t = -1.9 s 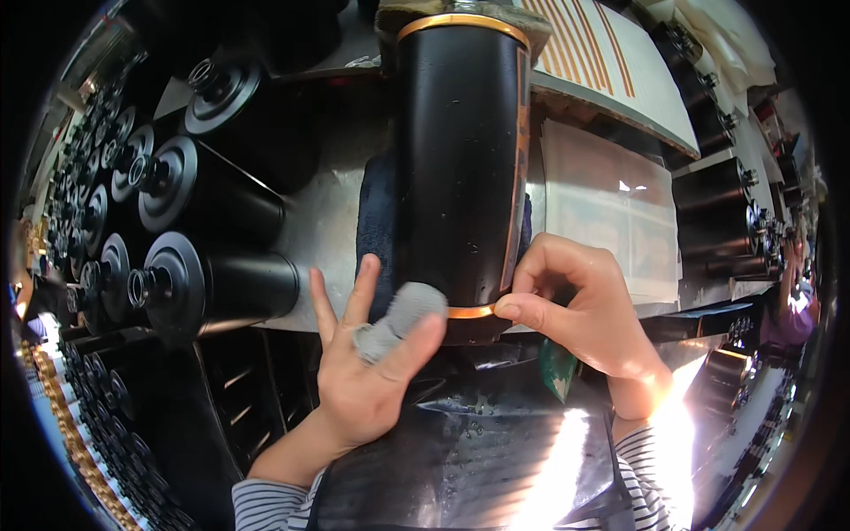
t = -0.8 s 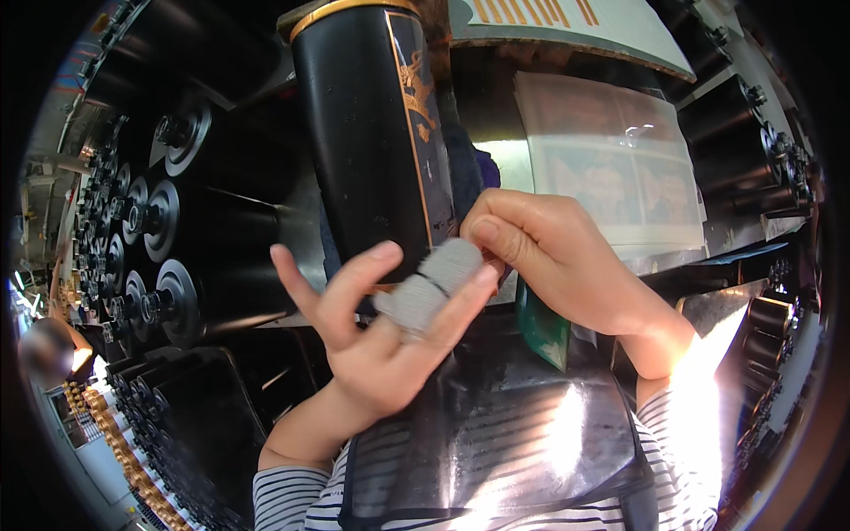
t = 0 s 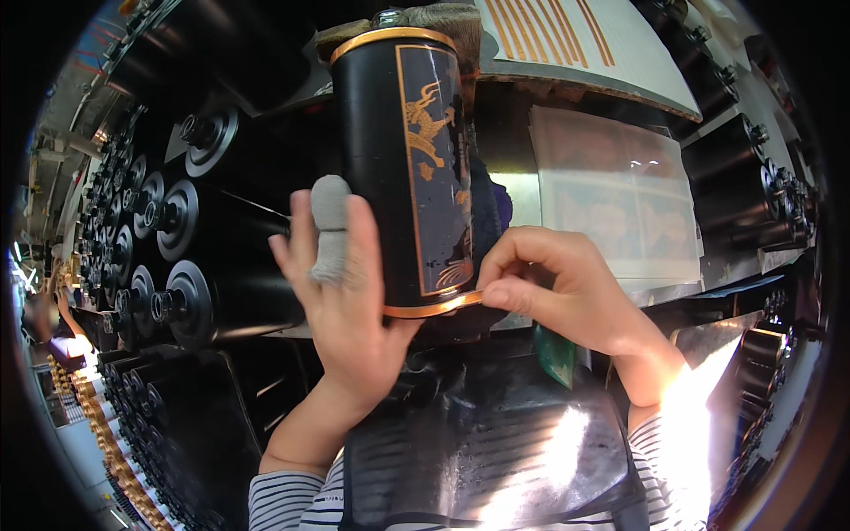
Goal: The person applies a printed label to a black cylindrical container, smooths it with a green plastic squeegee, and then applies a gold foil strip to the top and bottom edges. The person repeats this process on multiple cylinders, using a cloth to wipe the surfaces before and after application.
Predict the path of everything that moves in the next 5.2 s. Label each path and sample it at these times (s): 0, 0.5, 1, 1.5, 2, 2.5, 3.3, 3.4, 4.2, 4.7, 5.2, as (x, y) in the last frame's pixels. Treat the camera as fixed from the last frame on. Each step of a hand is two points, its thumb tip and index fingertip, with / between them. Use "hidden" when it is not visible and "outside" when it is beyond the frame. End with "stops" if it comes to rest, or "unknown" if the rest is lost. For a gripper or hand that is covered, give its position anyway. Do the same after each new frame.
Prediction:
green plastic squeegee: (555, 354) (551, 357) (544, 359) (542, 360) (552, 355) (553, 353) (553, 361) (542, 362) (536, 373) hidden hidden
left hand: (430, 281)/(352, 196) (448, 345)/(476, 328) (406, 349)/(415, 318) (404, 315)/(352, 255) (436, 295)/(370, 213) (450, 349)/(482, 335) (424, 297)/(363, 216) (412, 293)/(350, 223) (415, 353)/(395, 307) (429, 310)/(351, 197) (439, 310)/(342, 185)
right hand: (486, 290)/(497, 287) (482, 293)/(491, 290) (476, 307)/(490, 301) (468, 301)/(486, 298) (486, 291)/(491, 290) (489, 284)/(487, 285) (486, 290)/(490, 292) (472, 301)/(484, 300) (467, 312)/(478, 305) (508, 329)/(484, 304) (512, 335)/(466, 308)

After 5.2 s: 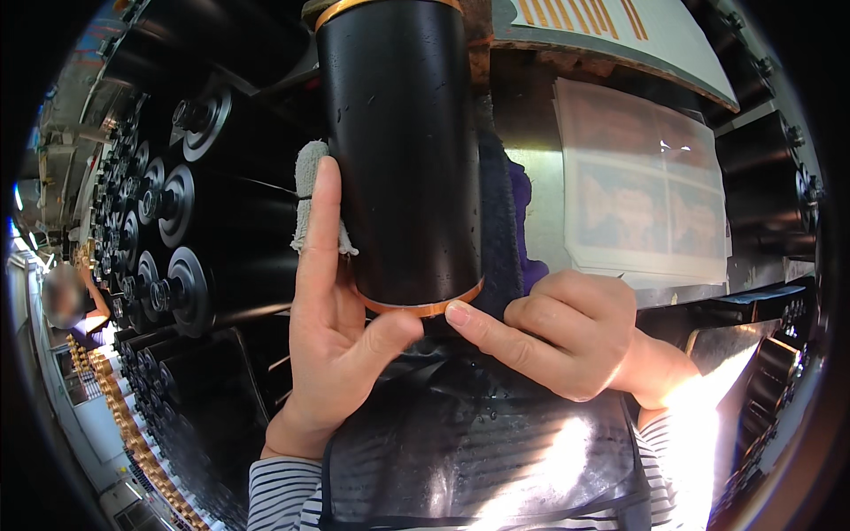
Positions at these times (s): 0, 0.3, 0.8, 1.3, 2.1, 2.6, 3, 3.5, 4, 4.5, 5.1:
green plastic squeegee: hidden hidden hidden hidden hidden hidden hidden hidden (478, 314) (517, 302) (504, 326)
gold foil strip: (422, 309) (435, 306) (422, 311) (400, 317) (422, 308) (414, 309) (406, 307) (397, 299) (394, 295) (417, 303) (405, 302)
left hand: (433, 308)/(330, 164) (425, 269)/(329, 171) (443, 313)/(358, 172) (442, 297)/(357, 172) (413, 301)/(338, 166) (428, 298)/(330, 158) (432, 309)/(336, 159) (437, 338)/(464, 313) (428, 265)/(347, 161) (425, 273)/(328, 177) (445, 285)/(317, 158)
right hand: (521, 331)/(467, 303) (524, 322)/(483, 291) (525, 321)/(472, 291) (509, 314)/(479, 291) (522, 307)/(484, 291) (518, 318)/(481, 294) (520, 319)/(477, 293) (509, 301)/(484, 247) (485, 305)/(502, 283) (520, 278)/(528, 271) (511, 312)/(528, 297)

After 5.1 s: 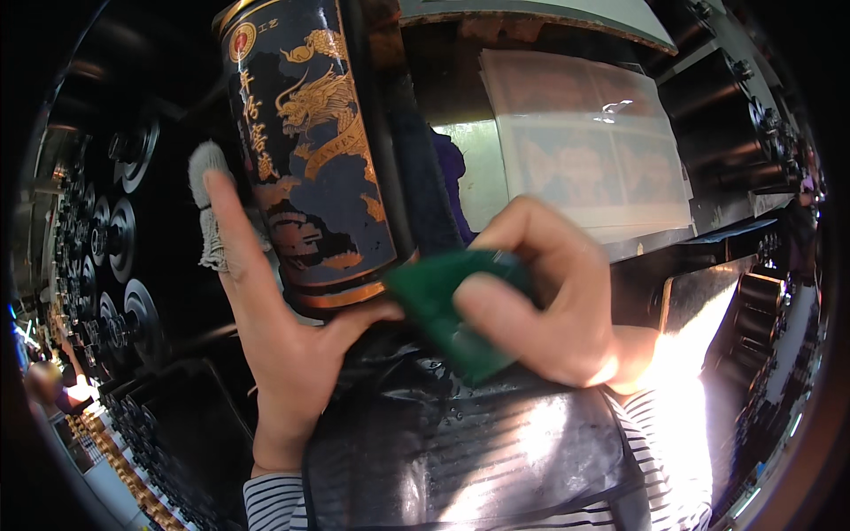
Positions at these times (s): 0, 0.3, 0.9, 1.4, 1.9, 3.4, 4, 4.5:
black cylindrical bottle with dragon label and gold bands: (315, 149) (313, 148) (319, 141) (307, 160) (333, 149) (754, 353) hidden hidden
black cylindrical bottle: (183, 312) (183, 312) (183, 312) (183, 312) (183, 312) hidden hidden (199, 300)
green plastic squeegee: (454, 305) (472, 274) (420, 319) (416, 288) (402, 278) (758, 391) (757, 333) (698, 231)
gold foil strip: (345, 297) (360, 296) (384, 281) (320, 303) (326, 290) (726, 344) hidden hidden
left hand: (388, 274)/(233, 164) (403, 283)/(230, 167) (387, 260)/(262, 158) (301, 341)/(238, 186) (309, 292)/(245, 217) (297, 210)/(308, 122) (478, 196)/(534, 136) (248, 283)/(180, 307)
right hand: (459, 289)/(475, 270) (469, 247)/(481, 239) (428, 320)/(442, 284) (452, 342)/(424, 345) (438, 343)/(390, 337) (782, 357)/(778, 356) (781, 312)/(779, 311) (695, 163)/(695, 163)

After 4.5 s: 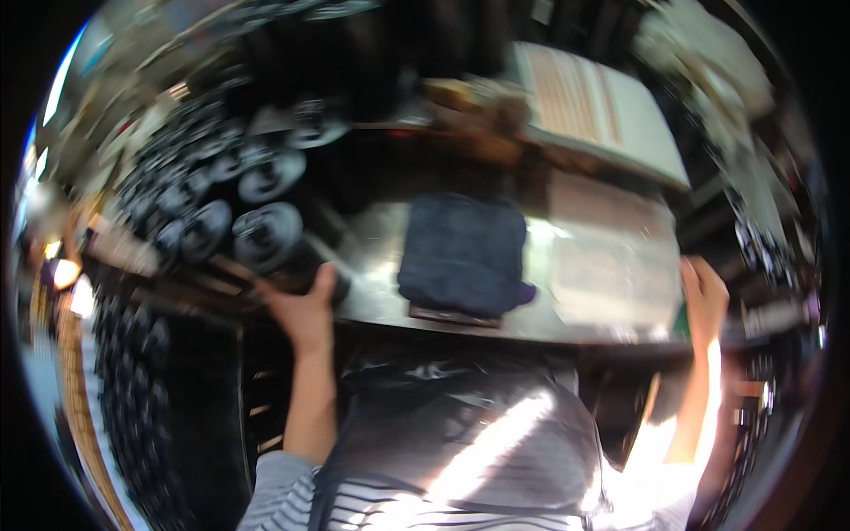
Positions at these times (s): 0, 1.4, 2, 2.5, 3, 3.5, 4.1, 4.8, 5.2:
black cylindrical bottle: (290, 255) (470, 178) (490, 155) (490, 155) (490, 155) (468, 172) (473, 164) (466, 186) (466, 186)
green plastic squeegee: (681, 320) (678, 323) (756, 326) (734, 202) (771, 168) (668, 246) (633, 230) (610, 161) (571, 176)
translucent white cover sheet: (611, 252) (660, 253) (657, 312) hidden hidden hidden hidden hidden hidden
printed dragon label: hidden (593, 200) (593, 200) (593, 200) (593, 200) (593, 200) (590, 208) (492, 172) (472, 183)
left hand: (331, 265)/(256, 257) (331, 185)/(357, 156) (352, 186)/(364, 161) (316, 168)/(320, 144) (324, 141)/(324, 124) (350, 182)/(362, 159) (477, 195)/(421, 136) (401, 130)/(439, 134) (438, 140)/(419, 154)
right hand: (684, 266)/(686, 268) (688, 279)/(713, 265) (729, 288)/(706, 259) (717, 177)/(721, 182) (747, 121)/(754, 138) (646, 201)/(650, 223) (615, 197)/(623, 183) (525, 138)/(521, 121) (504, 128)/(521, 135)

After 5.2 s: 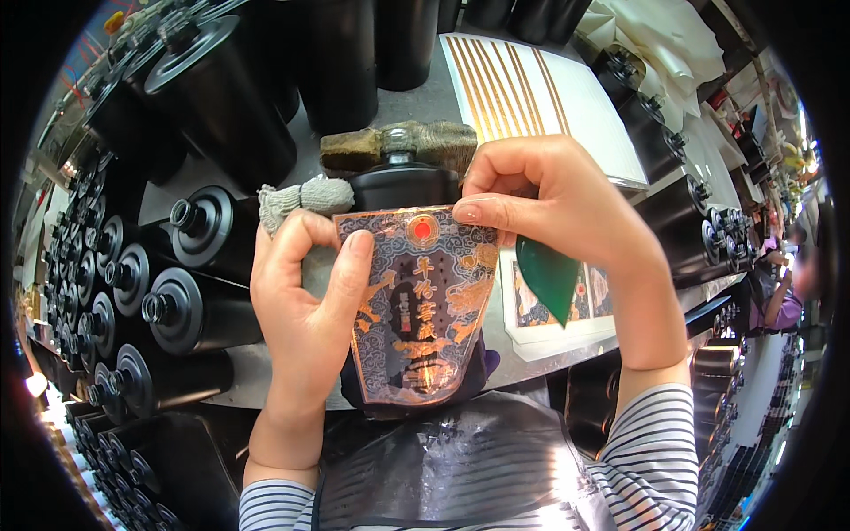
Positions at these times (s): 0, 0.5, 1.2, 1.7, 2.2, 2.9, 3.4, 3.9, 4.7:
black cylindrical bottle: (409, 272) (404, 282) (406, 284) (407, 287) (410, 275) (411, 282) (409, 275) (405, 286) (396, 293)
green plastic squeegee: (547, 276) (493, 336) (511, 363) (520, 352) (517, 340) (507, 343) (508, 343) (599, 214) (389, 395)
printed dragon label: (420, 303) (413, 291) (409, 291) (409, 290) (413, 290) (415, 297) (413, 290) (437, 293) (421, 286)
left hand: (363, 240)/(341, 262) (406, 306)/(337, 203) (402, 383)/(322, 219) (355, 348)/(312, 200) (392, 318)/(317, 203) (383, 320)/(319, 220) (377, 307)/(319, 210) (444, 418)/(354, 285) (329, 368)/(312, 297)
right hand: (455, 216)/(475, 211) (444, 325)/(456, 192) (468, 401)/(460, 207) (476, 388)/(474, 191) (457, 364)/(461, 185) (466, 375)/(465, 201) (457, 370)/(457, 198) (600, 208)/(605, 158) (449, 404)/(437, 388)

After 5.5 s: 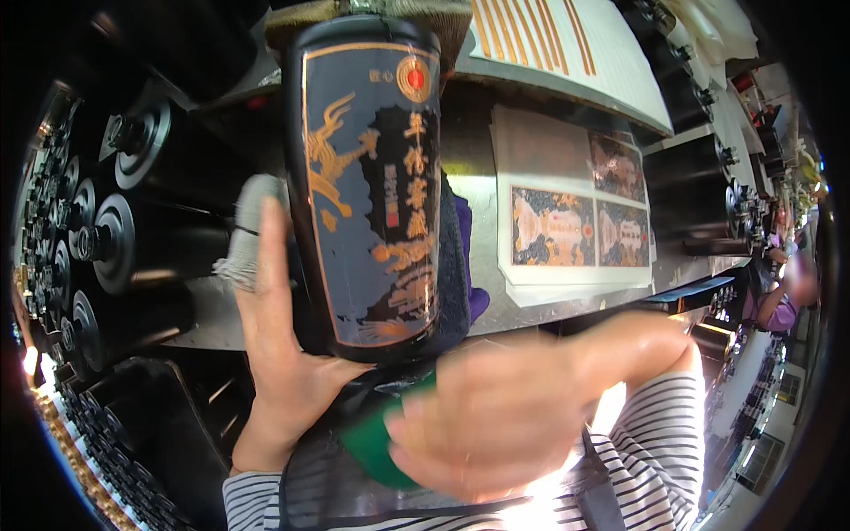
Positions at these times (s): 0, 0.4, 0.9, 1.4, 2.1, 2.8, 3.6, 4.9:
black cylindrical bottle: (365, 186) (357, 188) (366, 189) (359, 187) (351, 185) (360, 180) (364, 167) (364, 167)
green plastic squeegee: (382, 438) (329, 406) outside (365, 444) (431, 405) (377, 379) (412, 364) (643, 315)
printed dragon label: (382, 196) (367, 188) (363, 196) (345, 194) (342, 193) (360, 191) (379, 176) (379, 176)
gold foil strip: (579, 35) (579, 35) (579, 35) (579, 35) (579, 35) (579, 35) (579, 35) (516, 201)
left hand: (394, 318)/(273, 209) (379, 318)/(262, 218) (380, 319)/(292, 214) (369, 310)/(293, 224) (368, 306)/(285, 224) (385, 310)/(286, 199) (225, 295)/(223, 251) (505, 278)/(508, 273)
right hand: (404, 352)/(377, 334) (348, 244)/(313, 196) (366, 251)/(372, 215) (393, 400)/(392, 393) (468, 362)/(453, 370) (442, 269)/(420, 268) (515, 272)/(500, 220) (567, 252)/(551, 231)

